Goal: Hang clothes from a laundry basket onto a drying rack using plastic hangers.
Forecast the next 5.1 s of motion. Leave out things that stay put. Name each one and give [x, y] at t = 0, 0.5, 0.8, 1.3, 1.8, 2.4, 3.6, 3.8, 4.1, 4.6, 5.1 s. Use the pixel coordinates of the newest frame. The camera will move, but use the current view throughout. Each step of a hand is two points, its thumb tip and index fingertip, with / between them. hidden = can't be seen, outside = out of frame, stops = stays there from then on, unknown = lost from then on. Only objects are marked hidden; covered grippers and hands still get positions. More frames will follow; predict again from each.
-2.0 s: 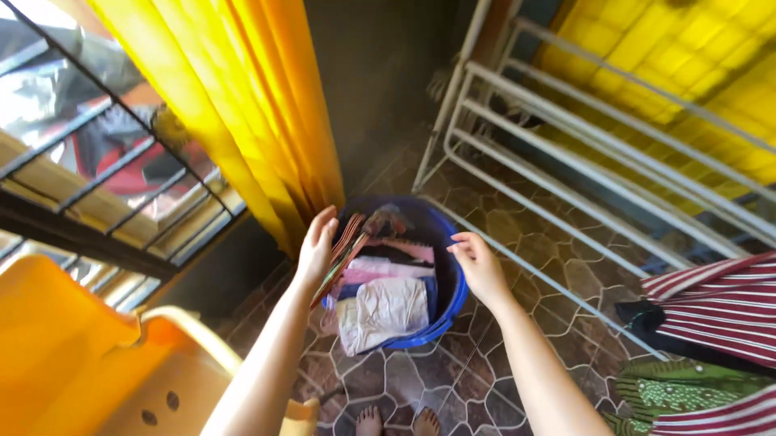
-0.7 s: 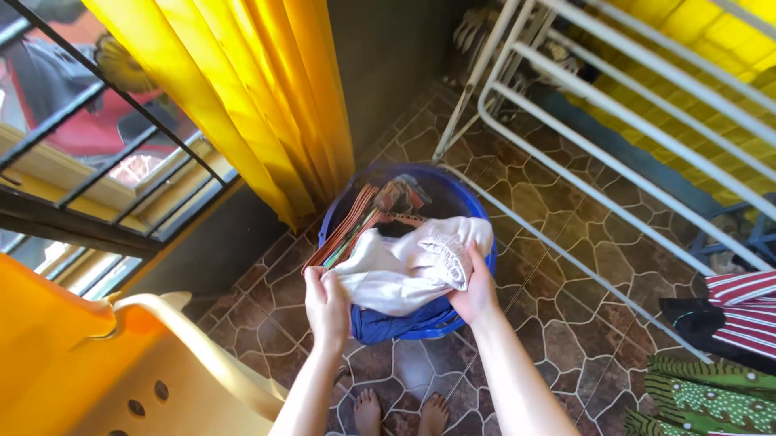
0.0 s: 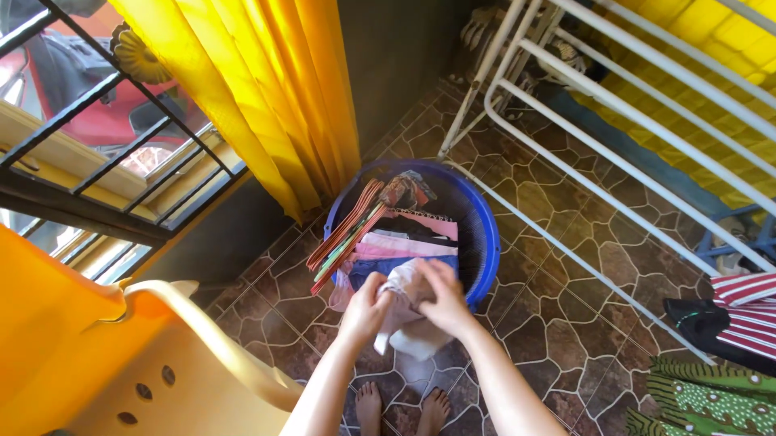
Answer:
white shorts: [410, 312] [428, 294] [435, 281] [495, 286] outside outside hidden outside outside outside outside
coral plastic hanger: hidden [359, 234] [359, 232] [440, 137] outside outside hidden hidden hidden outside outside
left hand: [386, 288]/[383, 283] [335, 250]/[329, 243] [332, 244]/[327, 244] [326, 182]/[331, 180] [573, 158]/[527, 66] outside/[702, 431] outside outside/[707, 435] outside/[754, 429] outside [764, 382]/outside
right hand: [422, 301]/[419, 263] [437, 264]/[435, 260] [446, 258]/[438, 260] [509, 229]/[535, 194] outside/[768, 317] outside unknown

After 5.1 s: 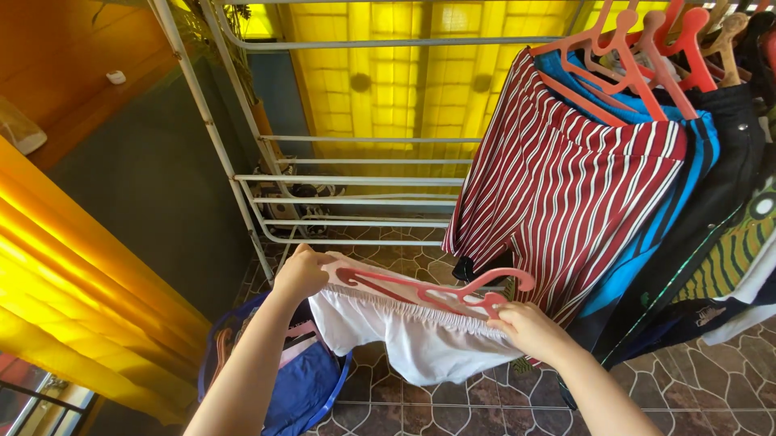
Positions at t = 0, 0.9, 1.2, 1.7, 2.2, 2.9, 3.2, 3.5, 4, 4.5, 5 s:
white shorts: [412, 333] [453, 338] [447, 317] [475, 315] [498, 261] [506, 174] [507, 171] [501, 202] [493, 200] [503, 204] [527, 217]
coral plastic hanger: [436, 293] [464, 255] [470, 242] [495, 226] [529, 140] [532, 55] [533, 41] [520, 54] [511, 46] [510, 47] [527, 52]
red striped shorts on hanger: [570, 188] [570, 188] [570, 188] [570, 188] [570, 188] [570, 188] [570, 188] [605, 203] [547, 211] [557, 215] [557, 215]
blue black-striped shorts on hanger: [661, 212] [661, 212] [661, 212] [661, 212] [661, 212] [661, 212] [661, 212] [661, 212] [661, 212] [683, 188] [621, 239]
black trousers on hanger: [691, 224] [691, 224] [691, 224] [691, 224] [691, 224] [691, 224] [691, 224] [691, 224] [691, 224] [691, 224] [653, 229]
left hand: [320, 273]/[334, 258] [385, 274]/[386, 264] [392, 251]/[386, 236] [410, 232]/[411, 222] [482, 144]/[472, 111] [528, 87]/[523, 58] [545, 65]/[540, 68] [540, 82]/[536, 86] [535, 79]/[535, 92] [540, 82]/[526, 84] [579, 77]/[559, 40]
right hand: [491, 321]/[496, 323] [556, 292]/[561, 256] [552, 292]/[556, 285] [592, 284]/[595, 262] [592, 200]/[607, 181] [551, 112]/[566, 99] [556, 120]/[569, 104] [564, 117]/[588, 106] [594, 117]/[598, 99] [659, 121]/[656, 99] [713, 130]/[764, 98]

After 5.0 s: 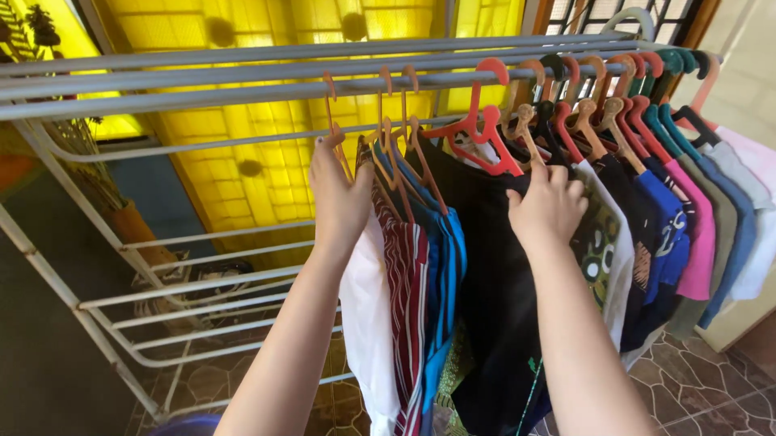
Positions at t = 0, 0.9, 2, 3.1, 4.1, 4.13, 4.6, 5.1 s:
white shorts: [367, 303] [409, 256] stops
coral plastic hanger: [336, 139] [373, 133] stops
black trousers on hanger: [497, 285] [516, 315] [540, 238] stops
dark camouflage garment on hanger: [552, 151] [546, 225] [640, 199] stops
green patterned white-sleeved shirt on hanger: [603, 254] [603, 254] [601, 266] [601, 288] [614, 284] stops
black printed shirt on hanger: [640, 236] [640, 236] [640, 236] [661, 254] [724, 251] [725, 251] outside outside
royal blue shirt on hanger: [668, 236] [668, 236] [668, 236] [668, 236] [769, 236] outside stops
bright pink shirt on hanger: [696, 236] [696, 236] [696, 236] [696, 236] [734, 226] [746, 225] [755, 250] outside
olive shirt on hanger: [718, 236] [718, 236] [718, 236] [718, 236] [718, 236] [718, 236] [718, 236] [760, 249]
slate blue shirt on hanger: [737, 230] [737, 230] [737, 230] [737, 230] [737, 230] [737, 230] [737, 230] outside
left hand: [366, 166]/[337, 136] [514, 207]/[513, 182] [554, 231]/[549, 199] [600, 196]/[592, 190] [646, 185]/[630, 170] [647, 187]/[631, 169] [639, 194]/[623, 166] [640, 190]/[621, 161]
right hand: [508, 192]/[535, 161] [556, 212]/[568, 200] [598, 188]/[612, 181] [643, 183]/[646, 166] [660, 175]/[659, 167] [661, 175]/[661, 166] [679, 179]/[682, 171] [689, 177]/[697, 173]

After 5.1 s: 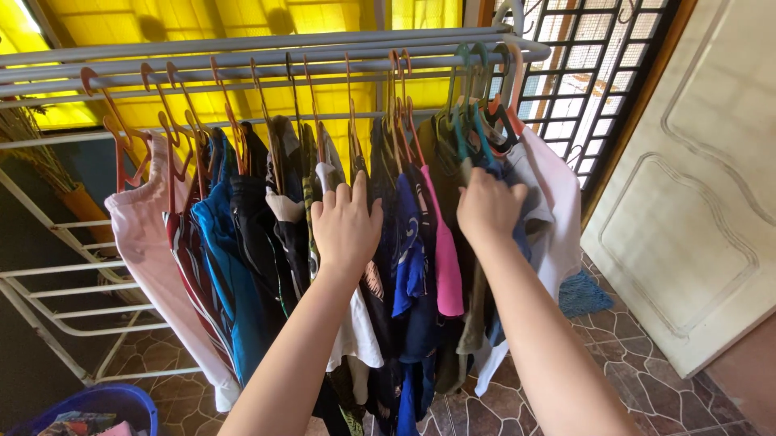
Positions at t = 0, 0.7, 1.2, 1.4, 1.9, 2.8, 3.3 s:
royal blue shirt on hanger: [409, 248] [409, 248] [409, 248] [409, 248] [409, 248] [398, 259] [397, 260]
olive shirt on hanger: [467, 266] [482, 257] stops
slate blue shirt on hanger: [515, 248] [505, 270] stops
light grey shirt on hanger: [533, 200] [514, 176] [501, 180] [490, 172] [498, 191] stops
pale pink T-shirt on hanger: [555, 218] [555, 218] [555, 218] [555, 218] [534, 225] [537, 205] [537, 205]
left hand: [378, 202]/[359, 172] [376, 203]/[355, 176] [372, 207]/[349, 179] [371, 207]/[347, 180] [373, 207]/[350, 169] [389, 182]/[380, 164] [415, 178]/[388, 181]
right hand: [466, 189]/[475, 185] [479, 179]/[478, 172] [503, 170]/[512, 139] [490, 167]/[487, 145] [543, 156]/[550, 131] [409, 177]/[415, 142] [432, 172]/[435, 162]

